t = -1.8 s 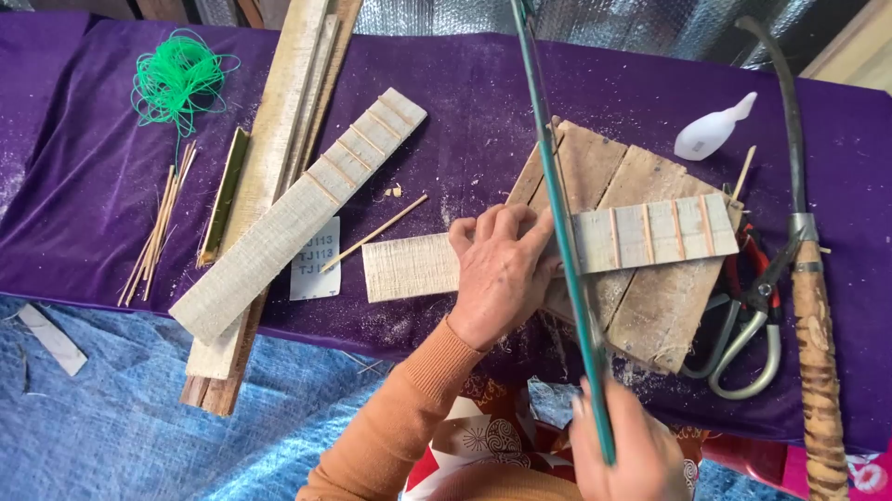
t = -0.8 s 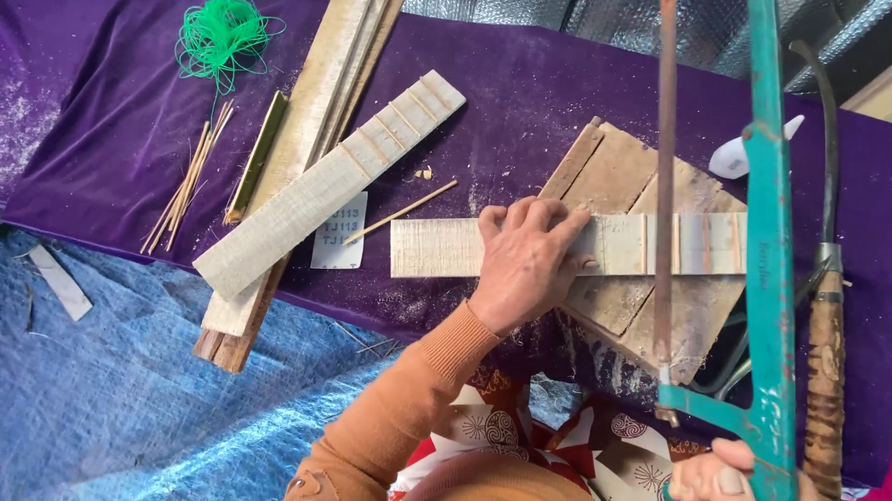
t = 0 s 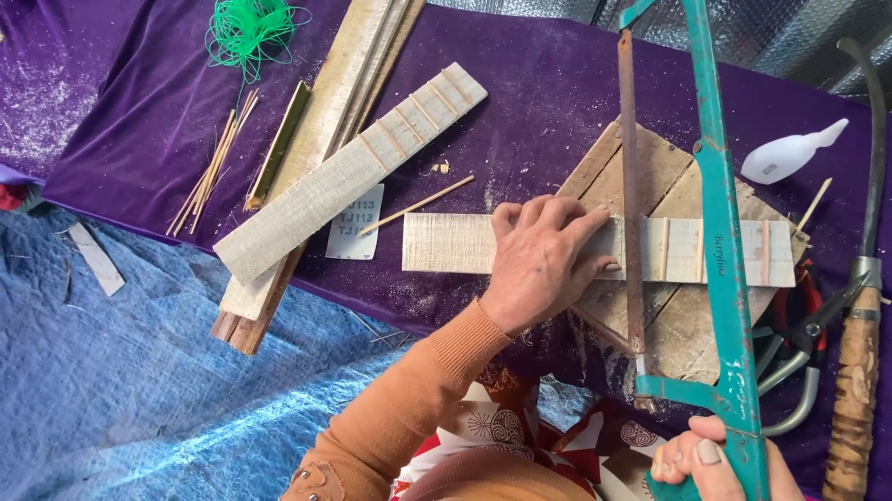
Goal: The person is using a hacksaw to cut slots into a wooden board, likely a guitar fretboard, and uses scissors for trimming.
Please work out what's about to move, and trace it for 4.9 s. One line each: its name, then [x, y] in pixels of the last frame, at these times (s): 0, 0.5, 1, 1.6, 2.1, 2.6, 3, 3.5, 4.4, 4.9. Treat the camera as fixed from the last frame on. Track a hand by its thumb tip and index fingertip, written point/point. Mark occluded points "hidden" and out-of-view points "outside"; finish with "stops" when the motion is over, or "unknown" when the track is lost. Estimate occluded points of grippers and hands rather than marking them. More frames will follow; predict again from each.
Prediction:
teal hacksaw: [721, 230] [726, 231] [727, 232] [721, 227] [700, 216] [703, 203] [718, 190] [729, 196] [739, 163] [742, 166]
right hand: [703, 443]/[696, 426] [706, 446]/[701, 426] [705, 448]/[700, 426] [693, 440]/[689, 423] [663, 424]/[657, 416] [666, 400]/[661, 399] [680, 381]/[676, 381] [687, 391]/[677, 423] [700, 352]/[690, 354] [711, 347]/[704, 349]

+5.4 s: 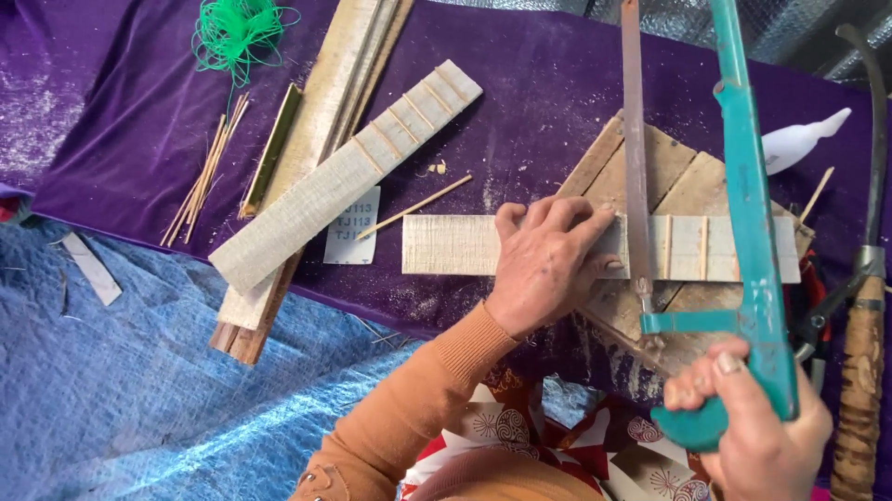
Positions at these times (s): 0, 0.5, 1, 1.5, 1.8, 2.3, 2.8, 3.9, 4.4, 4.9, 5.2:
teal hacksaw: [743, 170] [749, 166] [754, 189] [732, 225] [705, 219] [690, 224] [614, 220] [608, 187] [630, 190] [628, 141] [638, 194]
left hand: [614, 259]/[612, 214] [619, 260]/[611, 218] [617, 262]/[614, 213] [614, 260]/[615, 216] [618, 260]/[614, 215] [615, 257]/[611, 213] [604, 246]/[609, 223] [602, 238]/[602, 232] [607, 247]/[614, 207] [595, 251]/[613, 213] [604, 250]/[614, 215]
right hand: [719, 358]/[710, 364] [721, 359]/[717, 372] [723, 385]/[712, 389] [690, 452]/[687, 439] [677, 447]/[675, 433] [662, 446]/[669, 428] [613, 416]/[622, 396] [596, 372]/[608, 359] [615, 373]/[620, 367] [619, 321]/[623, 324] [621, 396]/[627, 387]

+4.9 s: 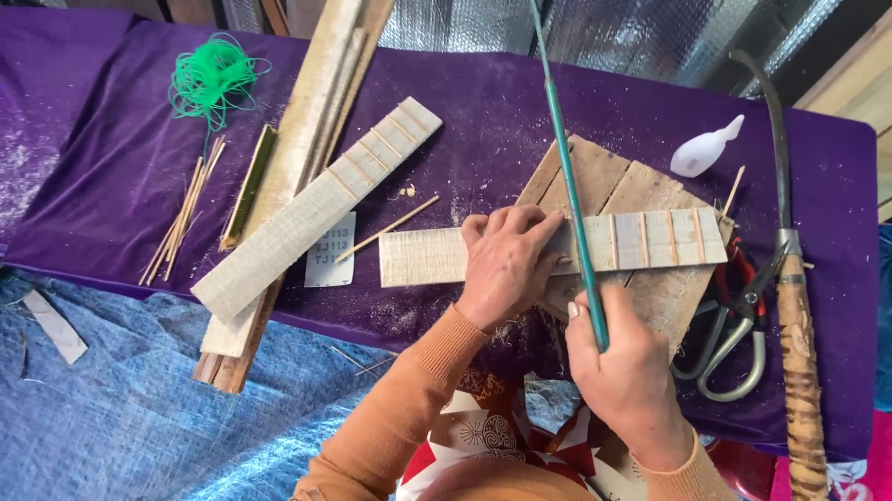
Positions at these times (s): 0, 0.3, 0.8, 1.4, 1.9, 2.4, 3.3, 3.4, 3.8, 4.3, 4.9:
teal hacksaw: [564, 156] [580, 200] [712, 237] [681, 243] [669, 238] [676, 238] [664, 172] [667, 182] [656, 179] [669, 190] [678, 207]
left hand: [552, 254]/[563, 219] [559, 253]/[564, 221] [571, 259]/[568, 219] [568, 254]/[566, 225] [566, 254]/[566, 225] [567, 252]/[566, 224] [573, 255]/[564, 223] [572, 253]/[561, 221] [568, 257]/[559, 225] [564, 250]/[560, 224] [570, 255]/[562, 221]
right hand: [577, 311]/[580, 314] [587, 381]/[591, 372] [690, 456]/[702, 483] [685, 442]/[672, 425] [676, 435]/[662, 424] [680, 439]/[671, 427] [666, 330]/[665, 337] [669, 341]/[664, 344] [665, 340]/[662, 356] [667, 356]/[663, 364] [668, 382]/[666, 404]

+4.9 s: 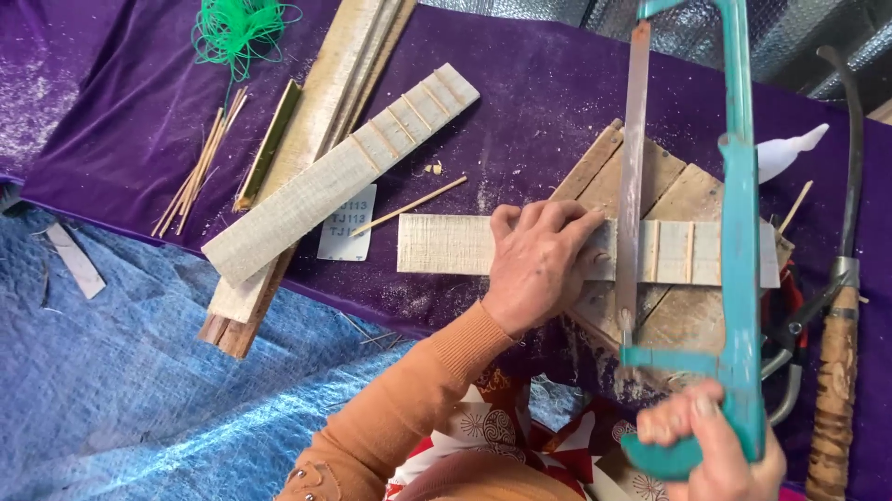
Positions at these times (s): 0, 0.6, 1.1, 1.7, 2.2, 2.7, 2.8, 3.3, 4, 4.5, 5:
teal hacksaw: [740, 216] [742, 247] [739, 251] [743, 235] [745, 211] [743, 207] [742, 195] [747, 205] [665, 231] [641, 223] [613, 241]
right hand: [697, 402]/[691, 425] [701, 431]/[696, 446] [708, 442]/[697, 443] [703, 413]/[692, 437] [702, 387]/[698, 410] [701, 384]/[701, 393] [703, 370]/[702, 384] [716, 384]/[711, 387] [656, 440]/[653, 430] [629, 435]/[637, 420] [611, 420]/[615, 415]

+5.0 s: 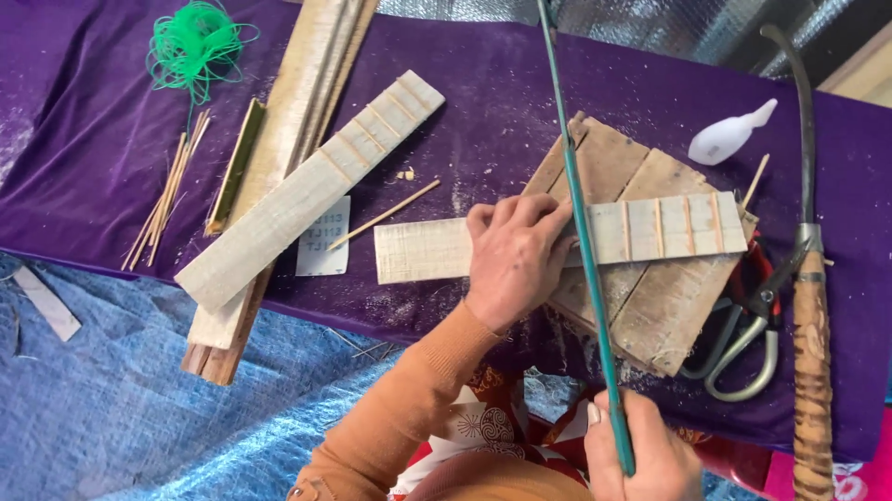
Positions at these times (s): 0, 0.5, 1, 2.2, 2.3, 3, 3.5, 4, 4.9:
teal hacksaw: [583, 230] [578, 224] [551, 206] [590, 164] [639, 157] [703, 197] [692, 200] [689, 179] [687, 185]
right hand: [597, 405]/[601, 400] [589, 398]/[592, 390] [565, 376]/[575, 364] [596, 329]/[605, 346] [635, 325]/[633, 329] [694, 388]/[689, 385] [689, 392]/[687, 388] [675, 361]/[673, 360] [668, 361]/[664, 370]

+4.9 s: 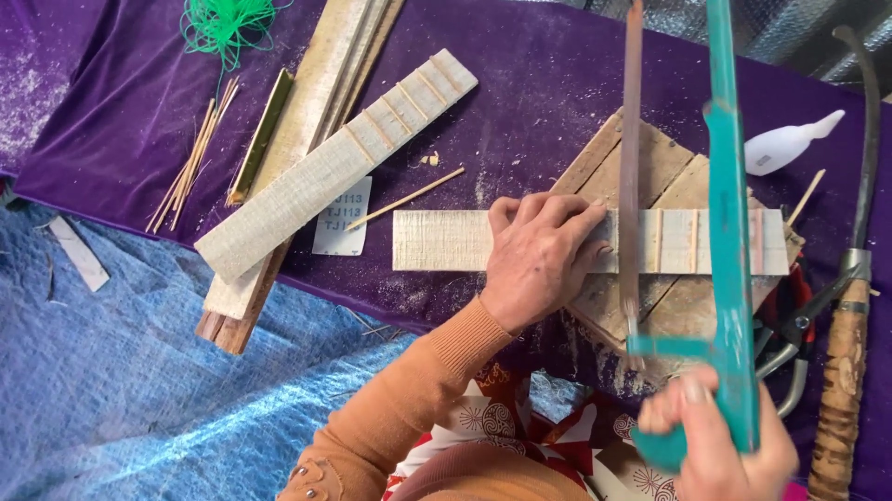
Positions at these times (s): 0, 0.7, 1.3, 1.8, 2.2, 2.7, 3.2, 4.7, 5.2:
teal hacksaw: [729, 192] [741, 157] [743, 205] [743, 230] [742, 221] [745, 234] [745, 237] [785, 227] [783, 227]
left hand: [606, 242]/[604, 213] [606, 241]/[604, 212] [608, 240]/[604, 212] [606, 238]/[605, 213] [607, 240]/[604, 211] [604, 239]/[606, 211] [607, 239]/[606, 208] [613, 209]/[613, 210] [601, 297]/[628, 302]
right hand: [686, 375]/[680, 384] [704, 337]/[703, 335] [713, 388]/[711, 391] [703, 419]/[689, 453] [702, 412]/[700, 422] [708, 412]/[704, 437] [706, 417]/[698, 436] [733, 430]/[727, 426] [734, 430]/[726, 427]

